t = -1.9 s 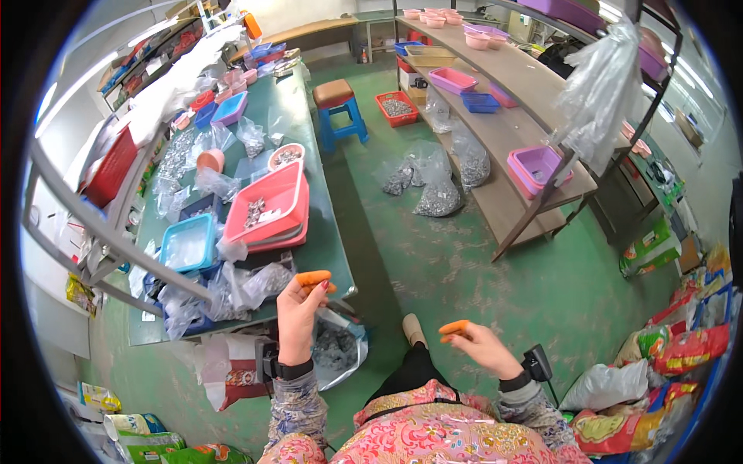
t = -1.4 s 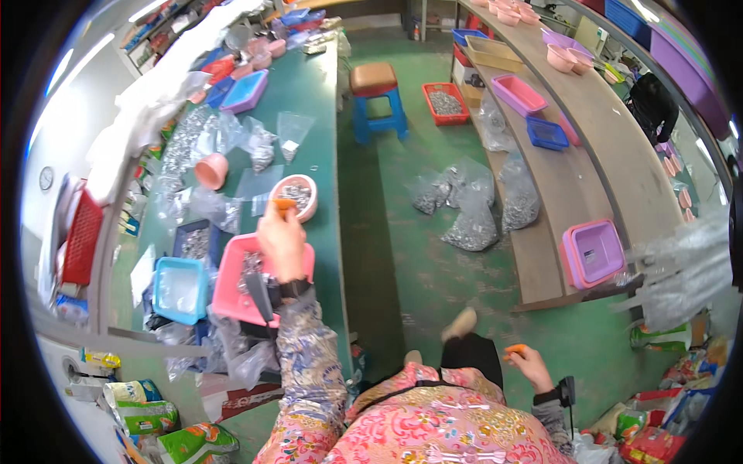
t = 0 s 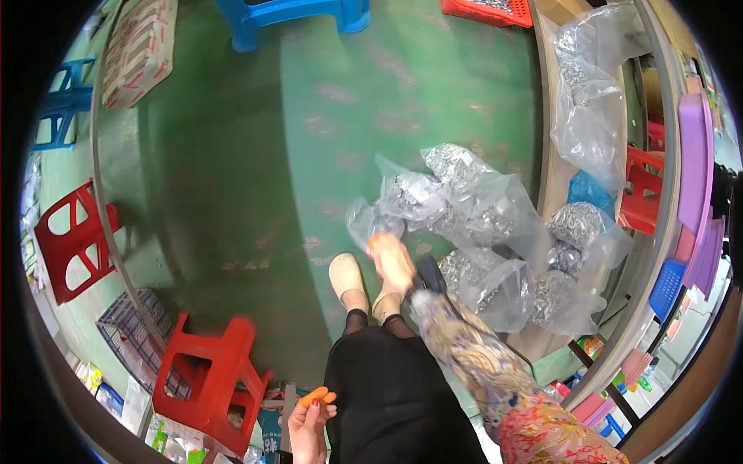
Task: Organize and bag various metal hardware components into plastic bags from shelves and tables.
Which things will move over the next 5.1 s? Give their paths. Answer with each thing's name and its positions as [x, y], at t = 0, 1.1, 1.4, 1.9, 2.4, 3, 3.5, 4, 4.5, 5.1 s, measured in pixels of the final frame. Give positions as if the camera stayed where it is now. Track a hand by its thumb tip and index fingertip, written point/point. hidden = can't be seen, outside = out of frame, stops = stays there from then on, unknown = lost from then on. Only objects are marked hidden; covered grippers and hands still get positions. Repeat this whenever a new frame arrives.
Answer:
small clear bag of metal discs: [376, 223] [316, 353] [375, 380] [337, 379] [355, 451] hidden hidden outside outside outside
clear bag of metal rings: [411, 195] [387, 238] [342, 343] [303, 356] [320, 459] outside outside outside outside outside
labelled clear bag of small metal buckles: [455, 166] [455, 166] [455, 166] [440, 170] [408, 354] outside outside outside outside outside
left hand: [316, 404]/[321, 391] [311, 376]/[348, 381] [329, 375]/[354, 383] [306, 407]/[316, 403] outside/[336, 463] outside outside outside outside outside
right hand: [374, 249]/[375, 246] [385, 290]/[387, 287] outside/[356, 459] [455, 191]/[441, 174] [444, 361]/[410, 374] outside outside outside outside outside

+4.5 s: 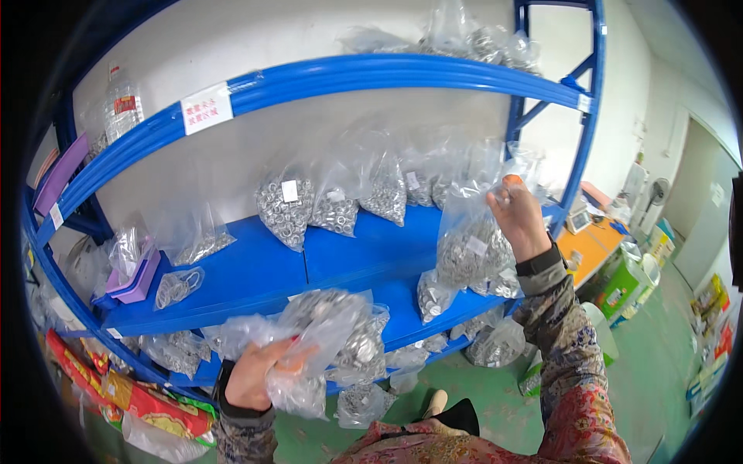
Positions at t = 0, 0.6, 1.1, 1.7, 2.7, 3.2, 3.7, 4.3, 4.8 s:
small clear bag of metal discs: [360, 346] [414, 214] [409, 205] [400, 205] [413, 212] [422, 220] [422, 220] hidden hidden
clear bag of metal rings: [318, 325] [371, 231] [364, 229] [361, 217] [371, 210] [376, 216] [376, 216] hidden hidden
labelled clear bag of small metal buckles: [474, 244] [455, 200] [455, 200] [455, 200] [455, 200] [455, 200] [455, 200] hidden hidden
left hand: [285, 353]/[296, 337] [382, 219]/[383, 218] [357, 211]/[354, 236] [362, 230]/[352, 228] [373, 240]/[351, 220] [361, 343]/[350, 322] outside/[391, 457] outside unknown
right hand: [508, 188]/[510, 184] [474, 171]/[478, 148] [412, 199]/[403, 192] [441, 204]/[448, 179] [432, 248]/[440, 215] [488, 368]/[498, 349] outside outside unknown

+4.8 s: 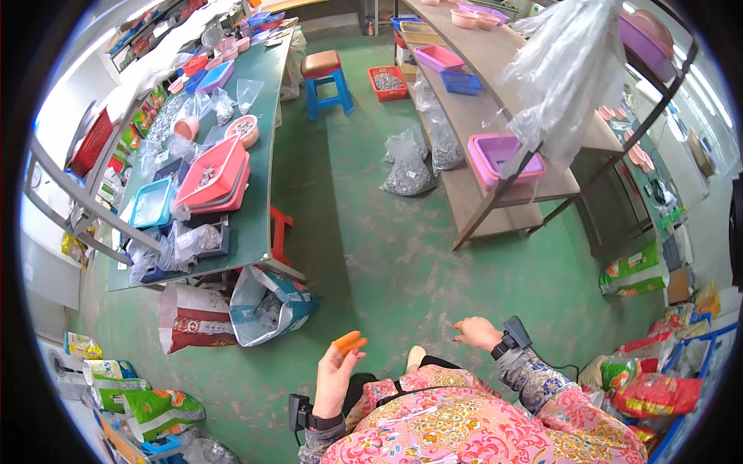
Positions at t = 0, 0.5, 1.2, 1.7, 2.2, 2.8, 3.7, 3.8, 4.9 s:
large clear bag of metal parts: [407, 176] [407, 176] [407, 176] [404, 181] [388, 168] [355, 161] [347, 177] [350, 176] [342, 160]
medium clear bag of metal parts: [407, 147] [407, 147] [407, 147] [407, 147] [407, 147] [407, 147] [408, 144] [413, 143] [392, 128]
left hand: [351, 351]/[352, 337] [334, 212]/[339, 211] [360, 153]/[365, 157] [371, 159]/[376, 165] [371, 156]/[389, 163] [355, 153]/[360, 157] [336, 157]/[330, 159] [335, 156]/[330, 160] [347, 158]/[349, 159]
right hand: [455, 340]/[458, 331] [410, 228]/[411, 219] [400, 148]/[421, 139] [425, 166]/[426, 162] [394, 137]/[393, 134] [364, 140]/[365, 139] [427, 136]/[426, 136] [430, 137]/[430, 137] [416, 119]/[413, 121]

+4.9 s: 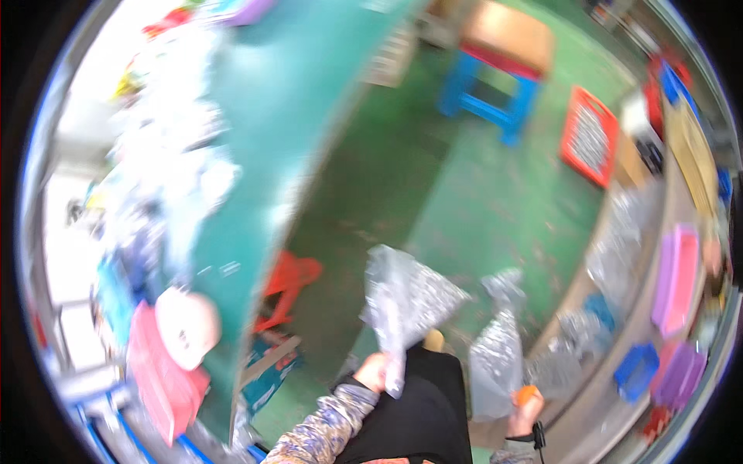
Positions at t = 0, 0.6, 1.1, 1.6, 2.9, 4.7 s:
large clear bag of metal parts: [406, 299] outside outside outside outside [184, 437]
medium clear bag of metal parts: [496, 360] [360, 429] [283, 448] [217, 453] hidden [149, 436]
left hand: [389, 367]/[391, 366] outside outside outside outside [168, 421]/[168, 418]
right hand: [528, 387]/[521, 392] [471, 388]/[472, 383] [278, 447]/[282, 451] [201, 448]/[203, 449] [159, 446]/[159, 447] [149, 415]/[150, 415]

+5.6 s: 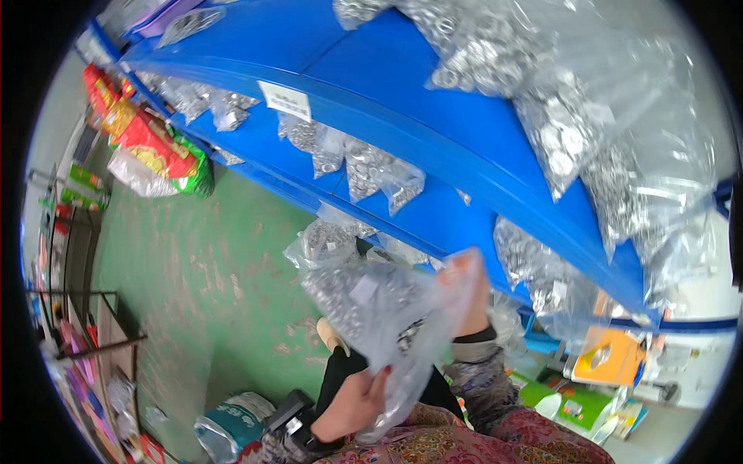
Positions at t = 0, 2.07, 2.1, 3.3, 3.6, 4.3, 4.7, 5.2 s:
large clear bag of metal parts: [377, 311] [239, 207] stops
nearly empty labelled bag of metal parts: hidden [397, 200] [387, 206] [115, 377] [114, 370] [104, 350] [85, 345] [69, 324]
left hand: [391, 374]/[388, 388] [343, 341]/[344, 333] [342, 339]/[342, 329] [152, 407]/[136, 386] [150, 402]/[135, 380] [126, 372]/[121, 362] [102, 362]/[99, 354] [82, 334]/[82, 335]
right hand: [456, 261]/[452, 260] [410, 187]/[418, 188] [407, 192]/[415, 193] [73, 330]/[89, 340] [74, 319]/[89, 327] [75, 306]/[83, 313] [61, 314]/[68, 317] [58, 309]/[59, 308]

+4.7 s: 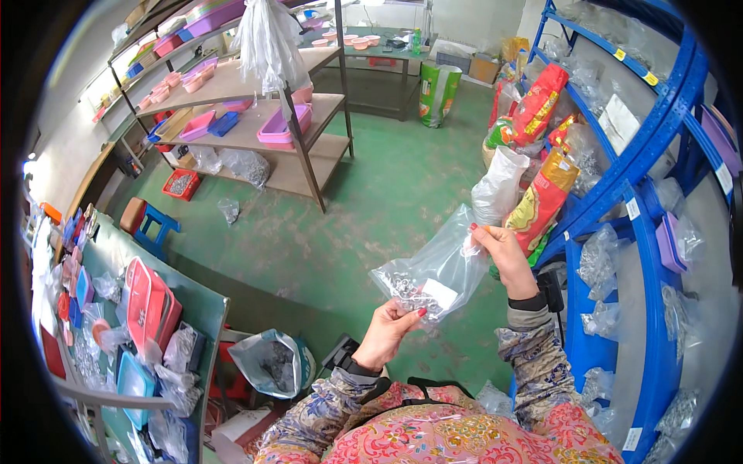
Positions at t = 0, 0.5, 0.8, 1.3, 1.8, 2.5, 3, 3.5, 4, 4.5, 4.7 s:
nearly empty labelled bag of metal parts: [432, 276] [413, 197] [439, 176] [509, 225] [571, 265] [657, 417] hidden outside hidden hidden hidden
left hand: [417, 313]/[421, 300] [409, 227]/[405, 225] [423, 194]/[429, 188] [483, 229]/[493, 227] [547, 264]/[553, 266] [505, 249]/[505, 257] [502, 331]/[503, 331] [517, 386]/[510, 388] unknown
right hand: [474, 229]/[471, 245] [439, 177]/[434, 173] [464, 156]/[464, 158] [520, 241]/[521, 228] [583, 269]/[575, 268] [661, 426]/[657, 422] unknown

